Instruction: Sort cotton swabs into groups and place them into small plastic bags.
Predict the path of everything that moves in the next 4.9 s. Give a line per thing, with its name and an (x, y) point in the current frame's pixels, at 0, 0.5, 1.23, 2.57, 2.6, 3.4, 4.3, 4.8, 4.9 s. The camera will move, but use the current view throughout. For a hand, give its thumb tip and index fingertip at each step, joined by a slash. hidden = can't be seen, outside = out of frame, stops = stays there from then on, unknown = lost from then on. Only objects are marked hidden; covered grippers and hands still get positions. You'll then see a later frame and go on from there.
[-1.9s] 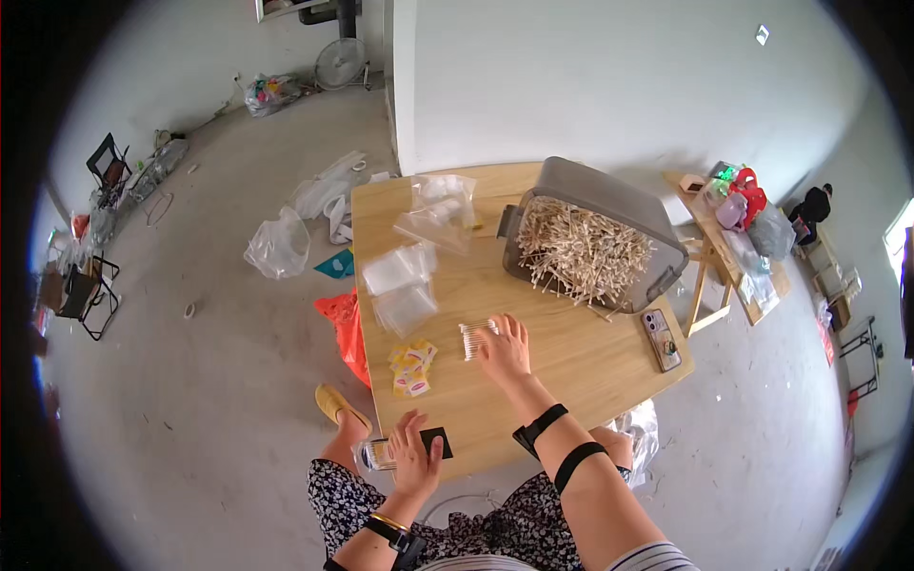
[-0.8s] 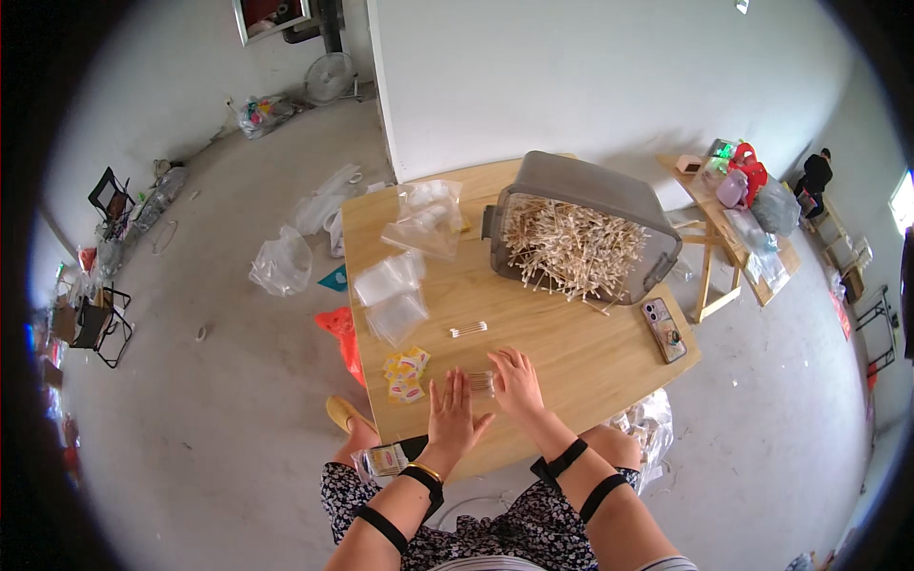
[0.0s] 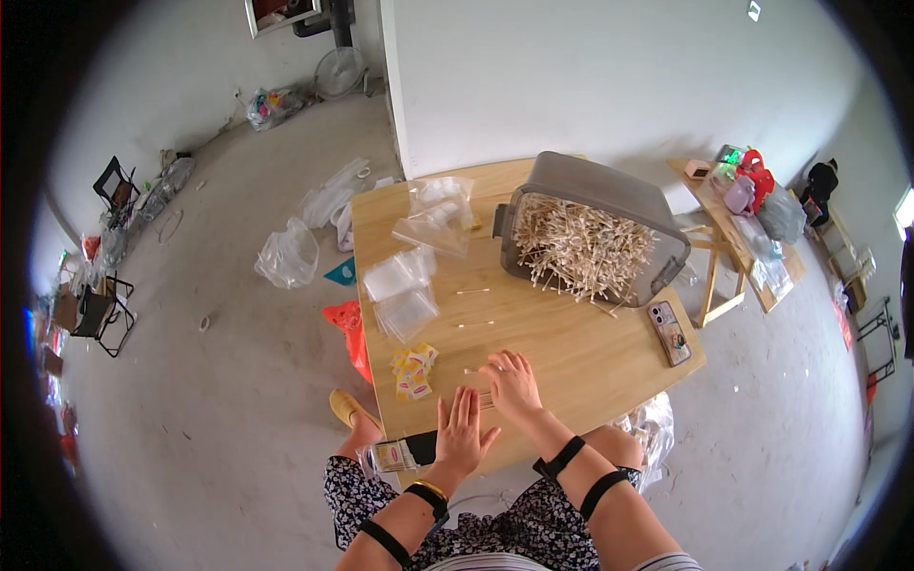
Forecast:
row of cotton swabs: (484, 395) (491, 401) (493, 399) (475, 404) (475, 404) (488, 408) (446, 437) (420, 446) (420, 446)
right hand: (493, 377)/(485, 368) (516, 410)/(513, 387) (510, 419)/(515, 389) (476, 425)/(491, 389) (476, 425)/(491, 389) (473, 425)/(491, 388) (448, 452)/(458, 414) (432, 460)/(429, 426) (433, 460)/(431, 426)

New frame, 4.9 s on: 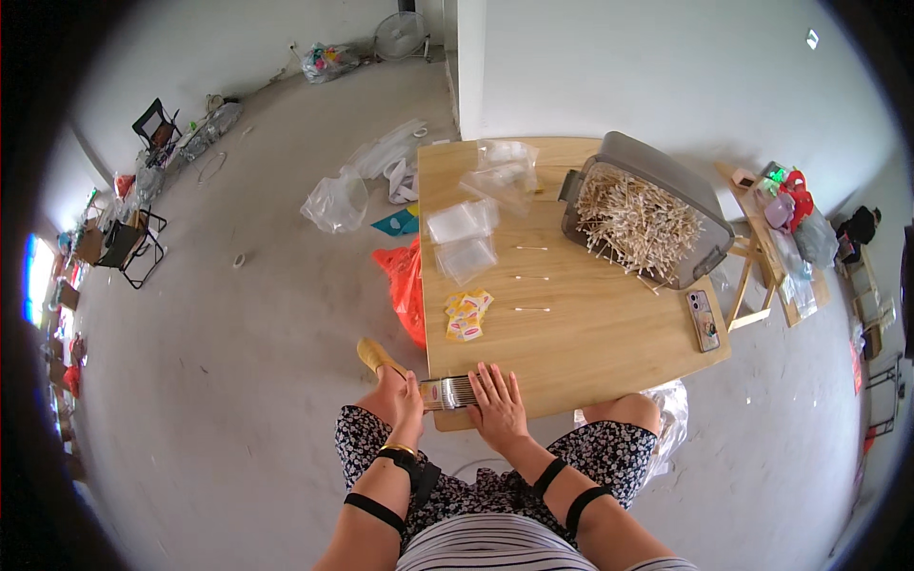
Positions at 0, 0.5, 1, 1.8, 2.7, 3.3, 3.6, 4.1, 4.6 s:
handful of cotton swabs: hidden hidden hidden hidden hidden hidden hidden (641, 264) (585, 283)
left hand: (411, 372)/(417, 384) (398, 373)/(405, 380) (414, 375)/(411, 383) (355, 442)/(347, 433) (403, 451)/(401, 451) (518, 394)/(519, 373) (522, 384)/(522, 355) stops
right hand: (468, 407)/(473, 372) (458, 411)/(477, 368) (448, 414)/(464, 368) (617, 420)/(649, 393) (636, 416)/(650, 405) (636, 283)/(647, 267) (632, 281)/(642, 269) (634, 275)/(632, 260) (579, 298)/(575, 287)

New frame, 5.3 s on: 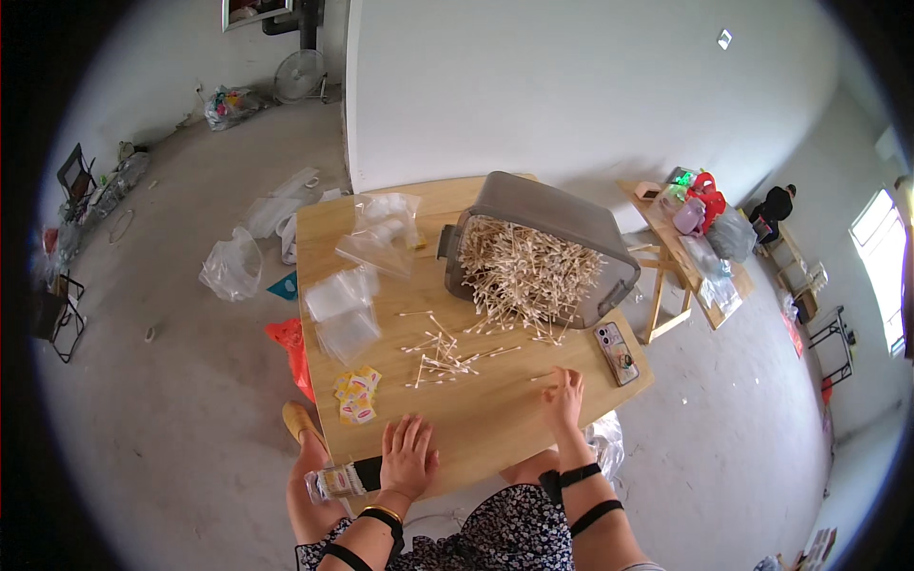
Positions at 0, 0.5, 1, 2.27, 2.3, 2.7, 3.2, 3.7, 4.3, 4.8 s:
handful of cotton swabs: (444, 358) (444, 358) (444, 364) (430, 391) (430, 392) (445, 396) (441, 403) (437, 409) (430, 419) (430, 404)
left hand: (434, 455)/(428, 427) (438, 454)/(433, 425) (430, 397)/(416, 380) (436, 417)/(423, 379) (436, 417)/(423, 380) (433, 412)/(428, 387) (430, 414)/(426, 384) (448, 430)/(430, 392) (455, 458)/(429, 416) (445, 422)/(426, 380)
right hand: (549, 387)/(553, 376) (449, 393)/(452, 387) (458, 374)/(469, 354) (442, 382)/(439, 368) (443, 380)/(438, 367) (471, 389)/(462, 379) (434, 393)/(431, 372) (477, 402)/(477, 386) (472, 401)/(473, 385) unknown

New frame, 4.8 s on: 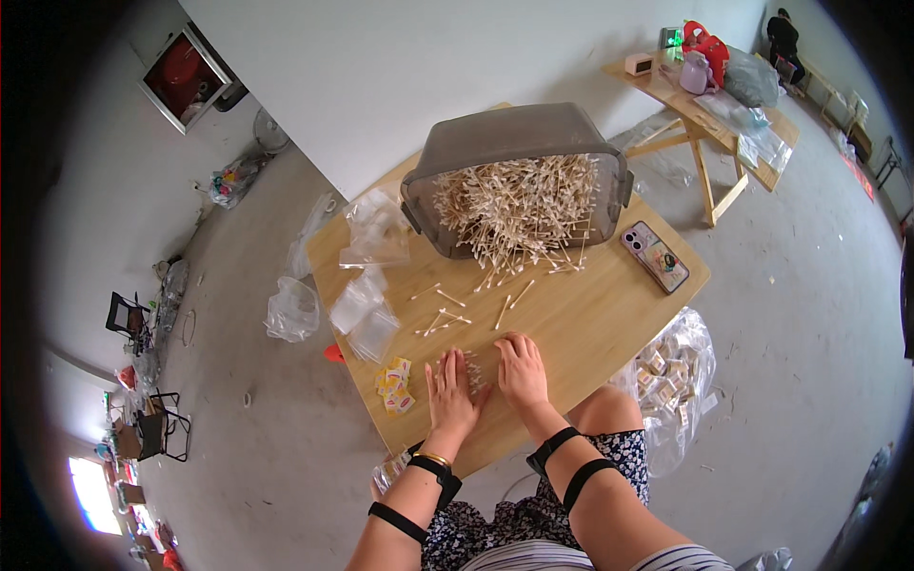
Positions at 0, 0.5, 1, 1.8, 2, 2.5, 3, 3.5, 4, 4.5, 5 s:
handful of cotton swabs: (470, 373) (466, 362) (469, 375) (468, 368) (470, 375) (463, 360) (464, 362) (463, 361) (460, 358) (461, 360) (457, 350)
left hand: (489, 387)/(457, 352) (489, 381)/(454, 346) (494, 395)/(456, 362) (490, 381)/(452, 349) (496, 387)/(453, 359) (485, 374)/(446, 341) (469, 380)/(444, 347) (468, 385)/(440, 353) (494, 389)/(454, 353) (495, 388)/(455, 355) (480, 365)/(439, 337)

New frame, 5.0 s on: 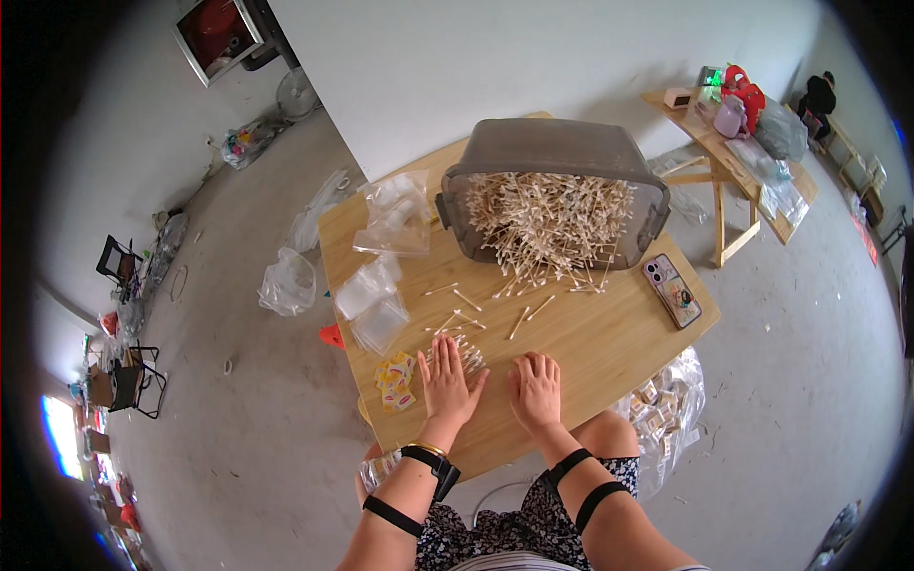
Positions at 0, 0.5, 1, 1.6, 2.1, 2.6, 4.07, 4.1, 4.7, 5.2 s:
handful of cotton swabs: (463, 353) (466, 368) (470, 372) (474, 377) (469, 381) stops
left hand: (484, 372)/(447, 337) (494, 397)/(465, 356) unknown

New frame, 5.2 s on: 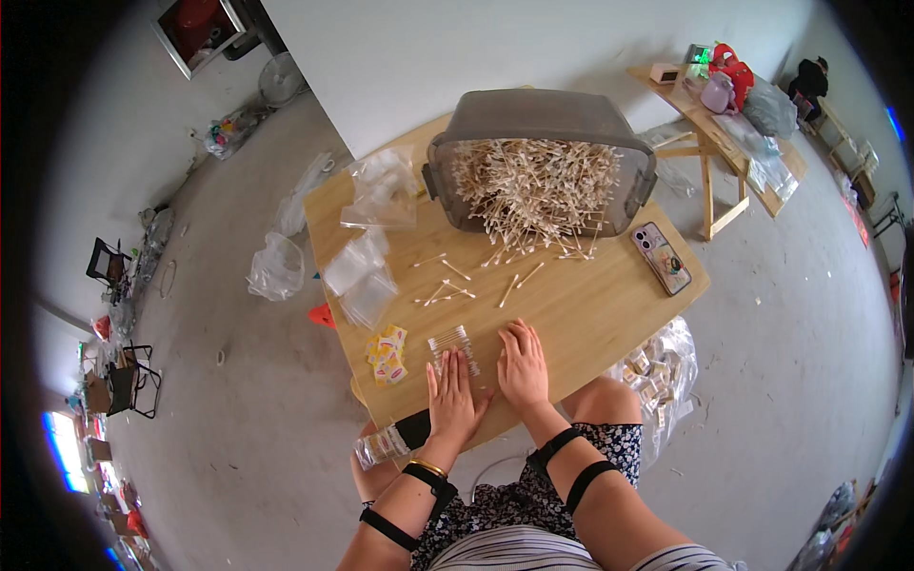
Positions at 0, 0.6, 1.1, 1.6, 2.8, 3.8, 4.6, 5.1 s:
small labeled plastic bag: (380, 447) (380, 447) (380, 447) (380, 447) (380, 447) (400, 435) stops
handful of cotton swabs: (454, 350) (469, 369) (472, 373) (473, 375) (467, 385) (416, 427) (409, 432) hidden
left hand: (490, 392)/(457, 352) (489, 395)/(464, 357) (488, 399)/(467, 364) (480, 394)/(455, 361) (460, 367)/(446, 346) (370, 421)/(381, 421) (368, 421)/(382, 427) (367, 430)/(381, 427)
right hand: (504, 355)/(504, 331) (509, 355)/(508, 330) (486, 361)/(475, 352) (497, 375)/(489, 354) (462, 404)/(471, 357) (430, 449)/(423, 404) (416, 458)/(410, 411) (424, 445)/(419, 408)

